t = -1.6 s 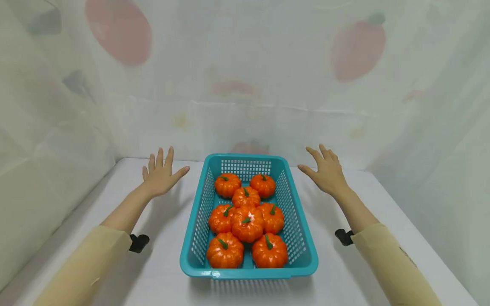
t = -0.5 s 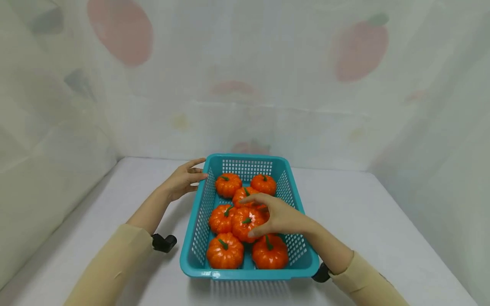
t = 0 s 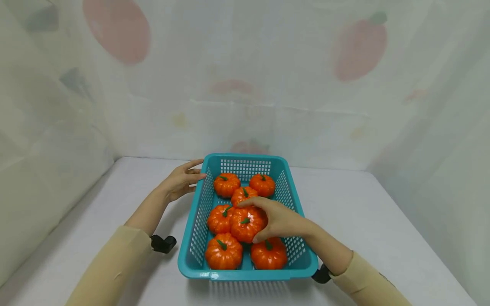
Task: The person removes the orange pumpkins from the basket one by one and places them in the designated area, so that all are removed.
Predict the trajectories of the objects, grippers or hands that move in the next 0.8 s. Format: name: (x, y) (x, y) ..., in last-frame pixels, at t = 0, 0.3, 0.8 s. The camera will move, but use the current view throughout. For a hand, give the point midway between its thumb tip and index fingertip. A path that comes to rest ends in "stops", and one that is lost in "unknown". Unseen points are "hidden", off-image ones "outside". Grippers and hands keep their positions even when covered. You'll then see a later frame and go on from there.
small orange pumpkin: (247, 224) (247, 225) (250, 215)
right hand: (238, 225) (239, 225) (241, 214)

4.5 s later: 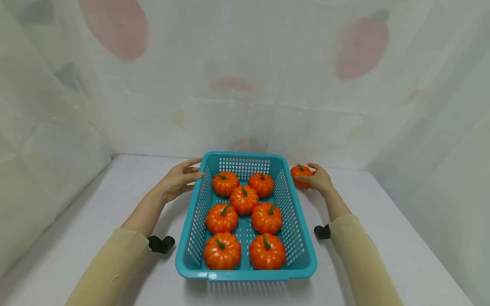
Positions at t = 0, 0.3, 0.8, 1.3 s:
right hand: (299, 171) (303, 164) (305, 148) (285, 128)

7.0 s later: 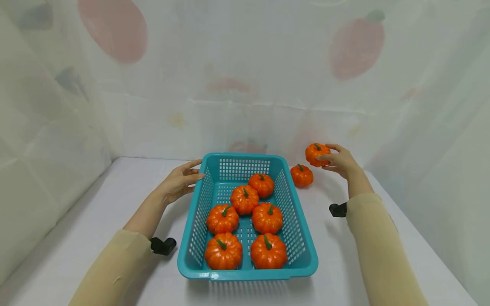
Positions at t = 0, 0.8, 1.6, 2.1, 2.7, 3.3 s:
small orange pumpkin: (318, 155) (328, 170) (326, 176) stops
right hand: (317, 150) (328, 166) (328, 173) (329, 172) (331, 154) (304, 138)

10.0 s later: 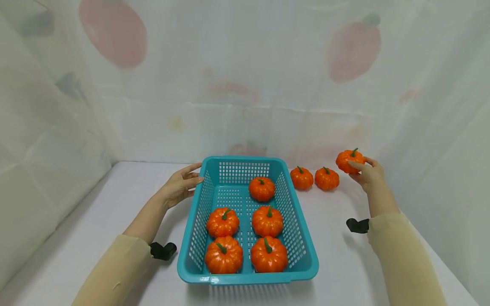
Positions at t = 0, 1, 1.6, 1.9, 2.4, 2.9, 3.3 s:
small orange pumpkin: (350, 162) (353, 179) stops
right hand: (352, 158) (356, 179) (356, 181) (355, 181) (363, 180) (363, 157) (341, 134)

